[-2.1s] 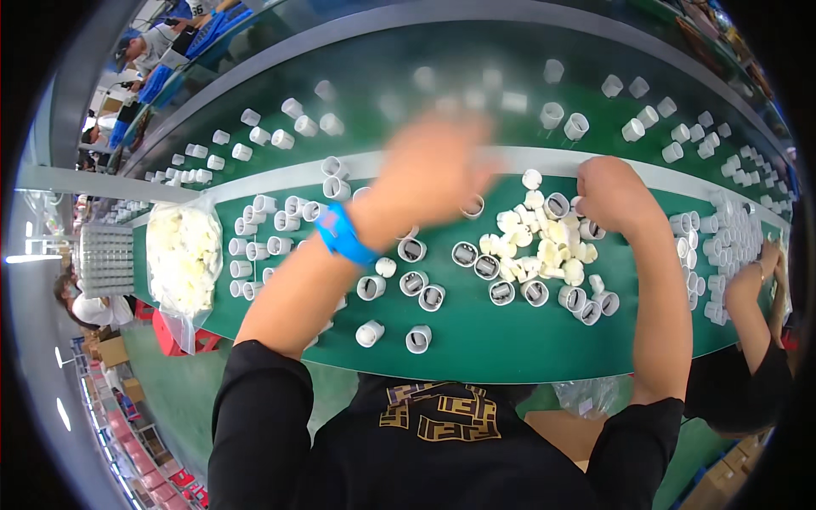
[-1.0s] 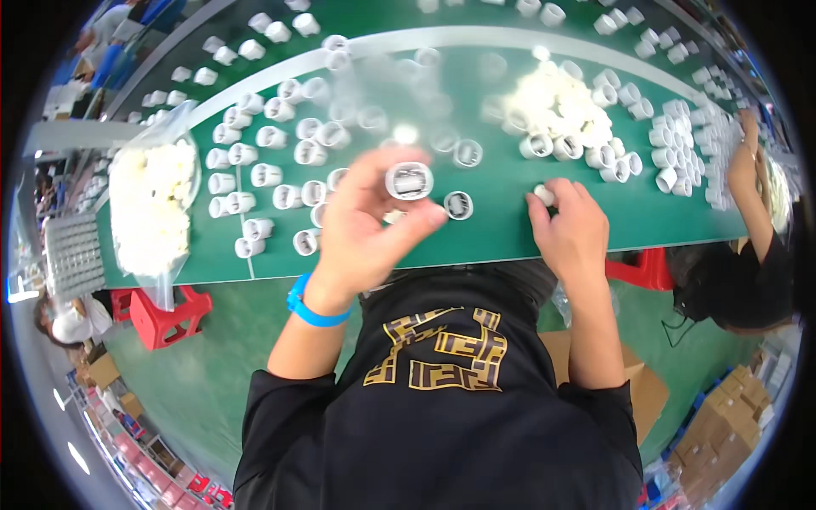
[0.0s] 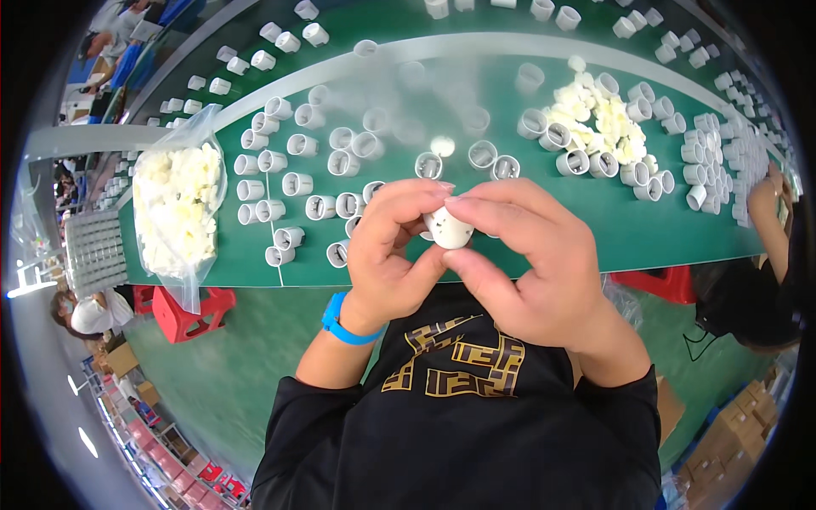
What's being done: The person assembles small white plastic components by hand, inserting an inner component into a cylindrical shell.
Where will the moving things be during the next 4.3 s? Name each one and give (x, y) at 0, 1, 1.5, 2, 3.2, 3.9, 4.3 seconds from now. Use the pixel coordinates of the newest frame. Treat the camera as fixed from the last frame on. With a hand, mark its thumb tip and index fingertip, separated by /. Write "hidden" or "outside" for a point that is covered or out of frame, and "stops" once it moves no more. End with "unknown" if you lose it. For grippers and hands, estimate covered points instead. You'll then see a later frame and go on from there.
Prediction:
white cylindrical shell: (446, 226) (384, 66) (308, 41) stops
white cylindrical shell: hidden hidden hidden hidden (381, 82) (474, 211) (491, 215)
cream round insert: (450, 228) (384, 62) hidden hidden hidden hidden hidden
cream round insert: hidden hidden hidden (620, 94) (583, 219) (502, 214) (499, 219)
left hand: (458, 247)/(445, 197) (398, 85)/(405, 49) (358, 29)/(343, 8) (477, 16)/outside (422, 89)/(420, 39) (491, 231)/(478, 179) (491, 239)/(490, 190)
right hand: (466, 248)/(456, 208) (569, 96)/(571, 88) (597, 117)/(609, 114) (623, 115)/(628, 107) (586, 237)/(586, 203) (494, 245)/(514, 197) (494, 247)/(514, 197)

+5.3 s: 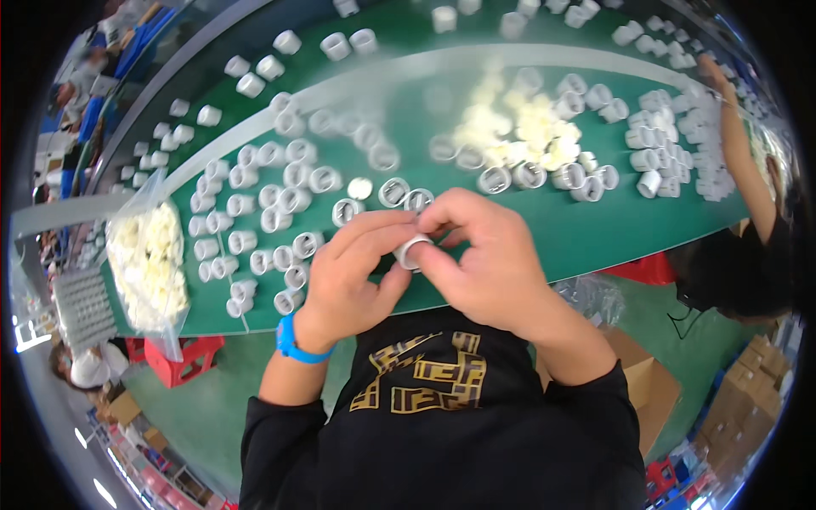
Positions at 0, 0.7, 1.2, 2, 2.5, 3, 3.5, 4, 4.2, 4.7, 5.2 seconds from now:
white cylindrical shell: (412, 251) hidden hidden (207, 104) stops
white cylindrical shell: hidden hidden (309, 41) (403, 226) (405, 241) (431, 230) (367, 25) (292, 62) stops
white cylindrical shell: hidden hidden hidden hidden hidden hidden hidden hidden (276, 76) (391, 165) (411, 226)
cream round insert: hidden hidden (587, 129) (441, 219) (425, 228) hidden hidden hidden hidden hidden hidden
cream round insert: hidden hidden hidden hidden hidden hidden hidden (596, 127) (594, 117) (438, 166) (426, 224)
left hand: (406, 260)/(416, 230) (303, 70)/(300, 46) (311, 76)/(315, 46) (429, 232)/(417, 189) (425, 239)/(415, 202) (424, 233)/(434, 199) (387, 52)/(379, 31) (294, 61)/(288, 38) (285, 87)/(282, 67) (411, 189)/(404, 134) (423, 243)/(424, 189)
right hand: (419, 247)/(426, 230) (572, 139)/(582, 141) (597, 138)/(591, 117) (437, 245)/(438, 197) (429, 257)/(423, 209) (441, 216)/(440, 199) (592, 137)/(598, 132) (599, 130)/(601, 124) (602, 113)/(602, 109) (454, 190)/(448, 136) (442, 247)/(434, 223)

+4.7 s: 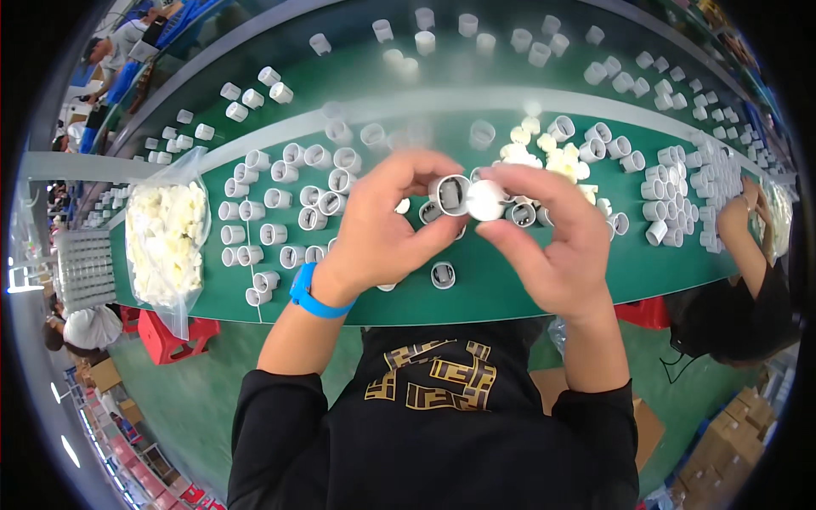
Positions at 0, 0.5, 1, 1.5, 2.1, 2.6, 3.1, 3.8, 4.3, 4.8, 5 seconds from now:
white cylindrical shell: (450, 194) (463, 253) (471, 273) (475, 261) (326, 71) (295, 84) stops
white cylindrical shell: (495, 68) (495, 68) (495, 68) (495, 68) (495, 68) (495, 68) (424, 85) (454, 238) (457, 237) (460, 246) (462, 250)
cream round insert: (486, 200) (468, 248) (474, 269) (462, 263) (318, 77) hidden hidden hidden hidden hidden hidden
cream round insert: hidden hidden hidden hidden hidden (534, 113) (528, 120) (464, 245) hidden hidden hidden
left hand: (454, 216)/(457, 166) (459, 264)/(470, 218) (461, 279)/(474, 242) (452, 270)/(465, 242) (322, 86)/(316, 69) (321, 78)/(314, 55) (418, 105)/(430, 74) (444, 261)/(469, 212) (440, 255)/(469, 206) (446, 260)/(474, 220) (448, 262)/(478, 224)
right hand: (495, 222)/(500, 177) (476, 270)/(476, 248) (481, 287)/(475, 270) (474, 285)/(469, 257) (561, 124)/(561, 111) (538, 115)/(543, 108) (535, 143)/(530, 101) (488, 270)/(472, 236) (485, 243)/(472, 225) (489, 244)/(487, 230) (490, 245)/(488, 232)

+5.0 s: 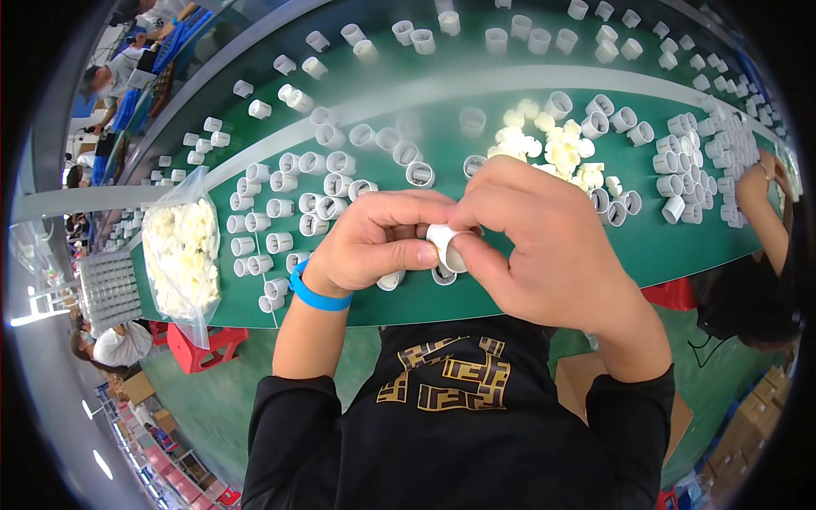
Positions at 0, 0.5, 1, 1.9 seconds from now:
white cylindrical shell: (445, 246) (470, 203) (370, 68) hidden
white cylindrical shell: (423, 41) (423, 41) (423, 41) (404, 90)
left hand: (434, 259)/(462, 216) (457, 226)/(480, 168) (371, 79)/(371, 58) (400, 104)/(409, 59)
right hand: (476, 238)/(469, 225) (487, 203)/(484, 189) (547, 109)/(550, 95) (475, 79)/(474, 62)

